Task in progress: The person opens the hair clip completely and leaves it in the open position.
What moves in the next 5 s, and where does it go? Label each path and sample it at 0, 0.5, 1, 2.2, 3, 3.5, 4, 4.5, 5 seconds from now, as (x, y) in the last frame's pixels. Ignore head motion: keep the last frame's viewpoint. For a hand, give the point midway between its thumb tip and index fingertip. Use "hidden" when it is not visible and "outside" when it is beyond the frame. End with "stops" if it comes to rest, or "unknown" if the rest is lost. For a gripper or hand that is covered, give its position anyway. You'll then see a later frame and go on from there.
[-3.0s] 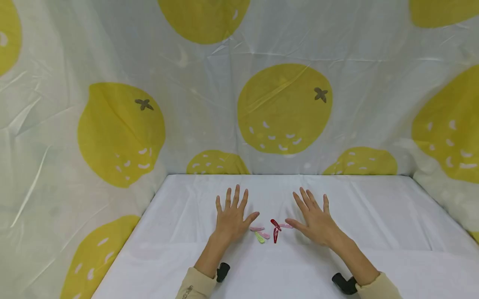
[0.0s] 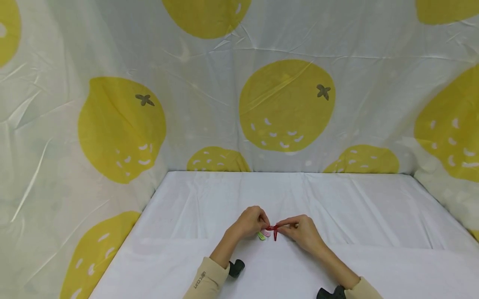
red snap hair clip: (272, 228) (271, 223) (271, 219) (273, 215) stops
left hand: (261, 228) (261, 224) (261, 221) (264, 215) (264, 214) (266, 212) (267, 212) (267, 212) (267, 217)
right hand: (272, 229) (273, 225) (273, 221) (276, 218) (277, 216) stops

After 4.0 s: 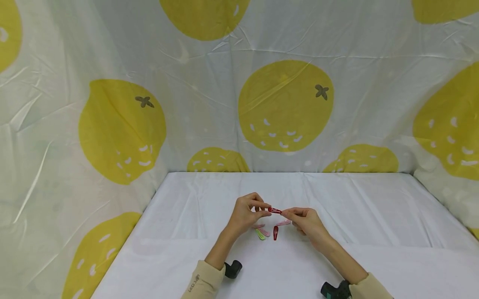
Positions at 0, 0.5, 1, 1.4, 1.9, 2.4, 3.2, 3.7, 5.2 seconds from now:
red snap hair clip: (275, 211) (274, 210) (276, 212) (275, 211) (273, 196) stops
pink snap hair clip: (284, 223) (284, 223) (284, 223) (284, 223) (284, 223) (284, 223) (284, 223) (283, 222) (279, 214)
left hand: (266, 211) (266, 212) (267, 217) (265, 214) (264, 199) (263, 198) (257, 203) (259, 219) (272, 224)
right hand: (278, 215) (277, 212) (278, 213) (277, 212) (275, 198) (275, 199) (282, 208) (285, 224) (276, 217)

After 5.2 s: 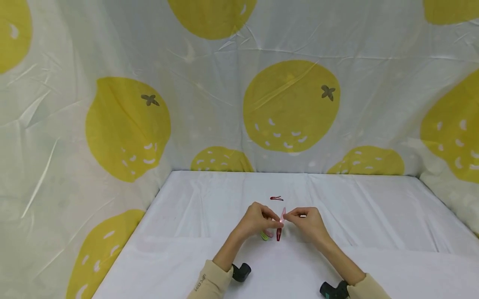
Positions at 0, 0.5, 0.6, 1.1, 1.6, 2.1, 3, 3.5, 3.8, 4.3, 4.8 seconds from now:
pink snap hair clip: (283, 215) (283, 213) (283, 213) (279, 212) (279, 211) (280, 211) (278, 209) (278, 211) (275, 213) (276, 203) (277, 201)
left hand: (276, 225) (277, 221) (276, 220) (271, 216) (270, 213) (271, 213) (269, 211) (268, 213) (265, 213) (266, 202) (266, 202)
right hand: (280, 218) (280, 217) (280, 216) (280, 211) (280, 213) (281, 215) (280, 214) (280, 216) (278, 216) (278, 207) (279, 205)

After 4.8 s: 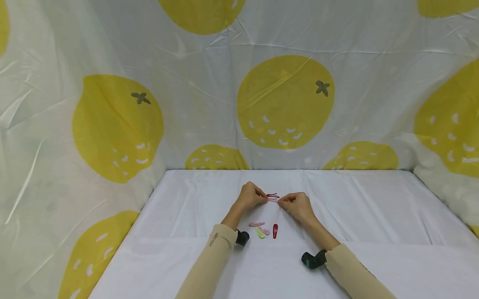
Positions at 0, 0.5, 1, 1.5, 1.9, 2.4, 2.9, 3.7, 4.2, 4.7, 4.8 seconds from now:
red snap hair clip: (275, 231) (275, 231) (275, 231) (275, 231) (274, 232) (275, 218) (276, 212) (277, 214) (271, 216) stops
left hand: (262, 200) (261, 200) (260, 199) (257, 211) (266, 227) (267, 226) (267, 217) (268, 221) (266, 219) (267, 216) (266, 214)
right hand: (275, 203) (274, 203) (275, 201) (272, 226) (273, 229) (274, 215) (279, 214) (276, 214) (267, 224) (273, 224) (272, 225)

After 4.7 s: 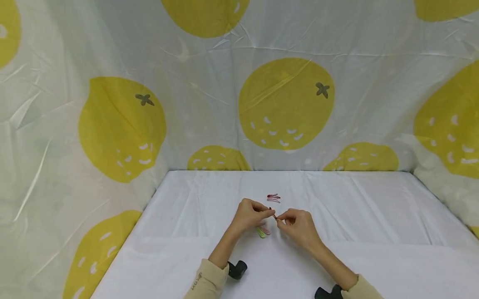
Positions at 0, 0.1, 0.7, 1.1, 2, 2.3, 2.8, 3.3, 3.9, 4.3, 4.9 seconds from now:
red snap hair clip: (273, 214) (274, 217) (275, 218) (276, 216) (274, 214) (273, 213) (272, 206) stops
left hand: (268, 215) (267, 213) (265, 220) (266, 219) (264, 217) (264, 214) (261, 207) (262, 204) (263, 204) (263, 203) (257, 212)
right hand: (274, 223) (273, 224) (274, 221) (275, 220) (277, 219) (276, 217) (275, 209) (274, 206) (274, 205) (274, 205) (273, 210)

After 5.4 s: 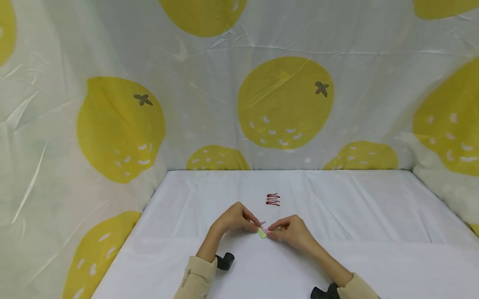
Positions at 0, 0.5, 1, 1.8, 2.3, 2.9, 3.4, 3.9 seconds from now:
pink snap hair clip: (265, 230) (266, 227) (268, 223) (268, 214) (270, 216) (271, 213) stops
left hand: (253, 229) (254, 228) (261, 228) (264, 216) stops
right hand: (263, 234) (266, 228) (266, 223) (263, 223) (268, 221) (271, 216) stops

